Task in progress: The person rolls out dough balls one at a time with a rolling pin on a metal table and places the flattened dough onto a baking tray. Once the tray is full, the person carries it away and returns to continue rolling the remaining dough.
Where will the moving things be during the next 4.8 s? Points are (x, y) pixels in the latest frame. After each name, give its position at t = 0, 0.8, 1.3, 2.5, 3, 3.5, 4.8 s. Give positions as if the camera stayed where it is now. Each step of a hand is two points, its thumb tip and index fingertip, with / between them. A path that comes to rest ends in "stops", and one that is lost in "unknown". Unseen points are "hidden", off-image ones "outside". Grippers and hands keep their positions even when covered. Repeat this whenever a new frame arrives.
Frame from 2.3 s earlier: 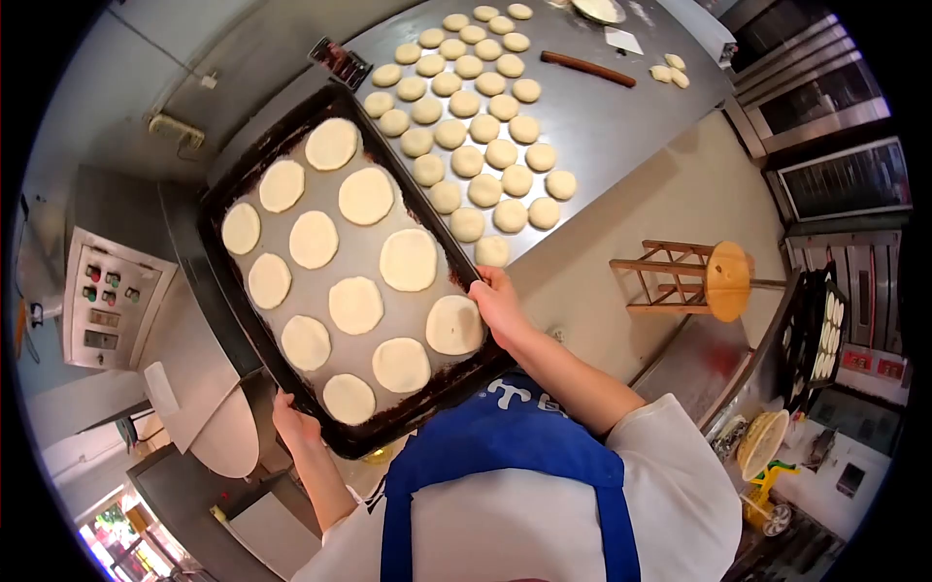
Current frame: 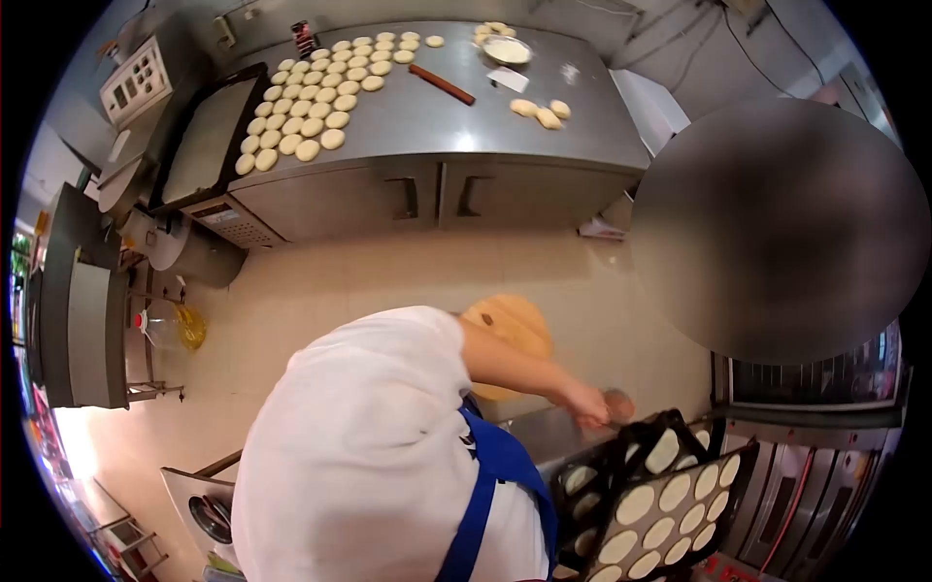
wooden rolling pin: (441, 84) (441, 84) (418, 92) (394, 110) (394, 107) (391, 107) (412, 109)
round dough piece: (434, 41) (434, 41) (434, 41) (414, 102) hidden hidden (414, 122)

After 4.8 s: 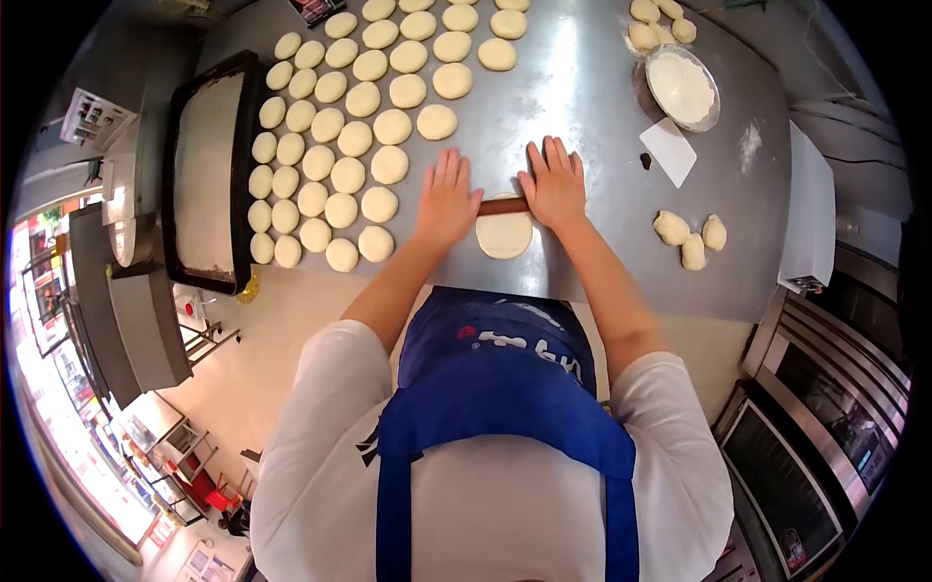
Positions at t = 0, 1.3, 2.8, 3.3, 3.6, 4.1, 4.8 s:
wooden rolling pin: (502, 207) (510, 210) (507, 258) (505, 257) (501, 258) (458, 256) (466, 197)
round dough piece: (504, 228) (504, 228) (217, 240) (234, 242) (242, 240) (224, 249) (224, 249)
round dough piece: (437, 122) (437, 122) (437, 122) (437, 122) (437, 122) (437, 122) (508, 223)
left hand: (484, 202)/(477, 167) (491, 196)/(471, 154) (192, 250)/(203, 229) (218, 240)/(225, 233) (228, 237)/(229, 231) (448, 260)/(448, 237) (465, 227)/(457, 201)
right hand: (524, 184)/(536, 155) (534, 190)/(554, 158) (555, 268)/(560, 254) (555, 277)/(562, 261) (555, 273)/(559, 257) (485, 169)/(492, 156) (494, 212)/(499, 202)

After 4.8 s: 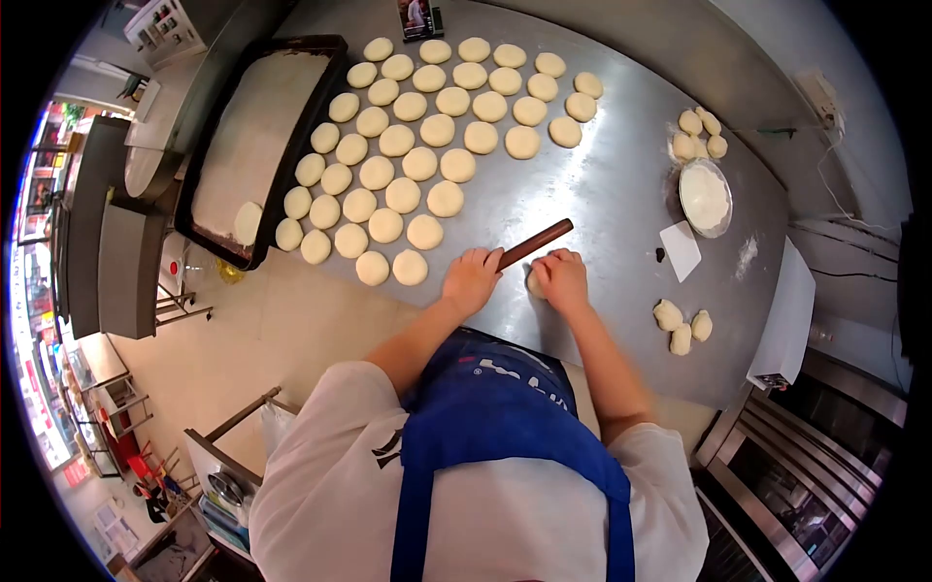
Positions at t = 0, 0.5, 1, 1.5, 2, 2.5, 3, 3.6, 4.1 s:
wooden rolling pin: (521, 250) (517, 234) (503, 237) (545, 256) (541, 253) (530, 335) (530, 298) (536, 292) (539, 288)
left hand: (498, 277)/(498, 251) (495, 270)/(496, 242) (487, 277)/(484, 247) (526, 251)/(519, 211) (533, 244)/(537, 219) (538, 287)/(524, 262) (501, 309)/(504, 269) (504, 309)/(515, 269) (542, 285)/(545, 258)
right hand: (529, 269)/(535, 262) (505, 269)/(521, 239) (504, 256)/(527, 222) (564, 238)/(579, 232) (568, 245)/(584, 224) (552, 336)/(554, 324) (551, 315)/(563, 289) (553, 306)/(573, 279) (556, 308)/(573, 277)

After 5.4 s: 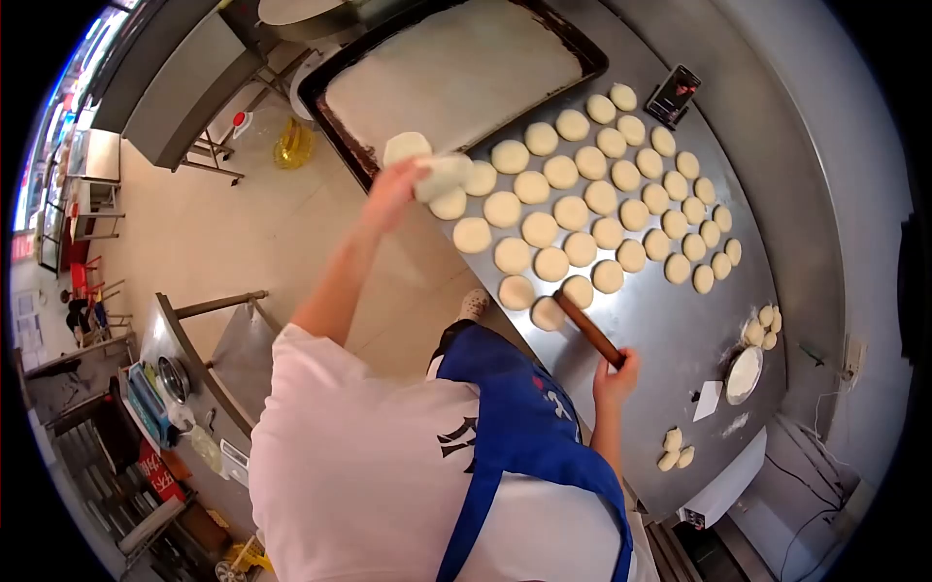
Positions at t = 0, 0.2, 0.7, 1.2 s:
wooden rolling pin: (594, 335) (618, 346) (636, 379) (635, 370)
round dough piece: (441, 176) (382, 114) stops
left hand: (427, 172)/(436, 162) (373, 103)/(388, 99) (383, 117)/(362, 96) (431, 152)/(411, 117)
right hand: (607, 354)/(620, 353) (604, 374)/(616, 376) (611, 397)/(615, 403) (634, 319)/(659, 310)

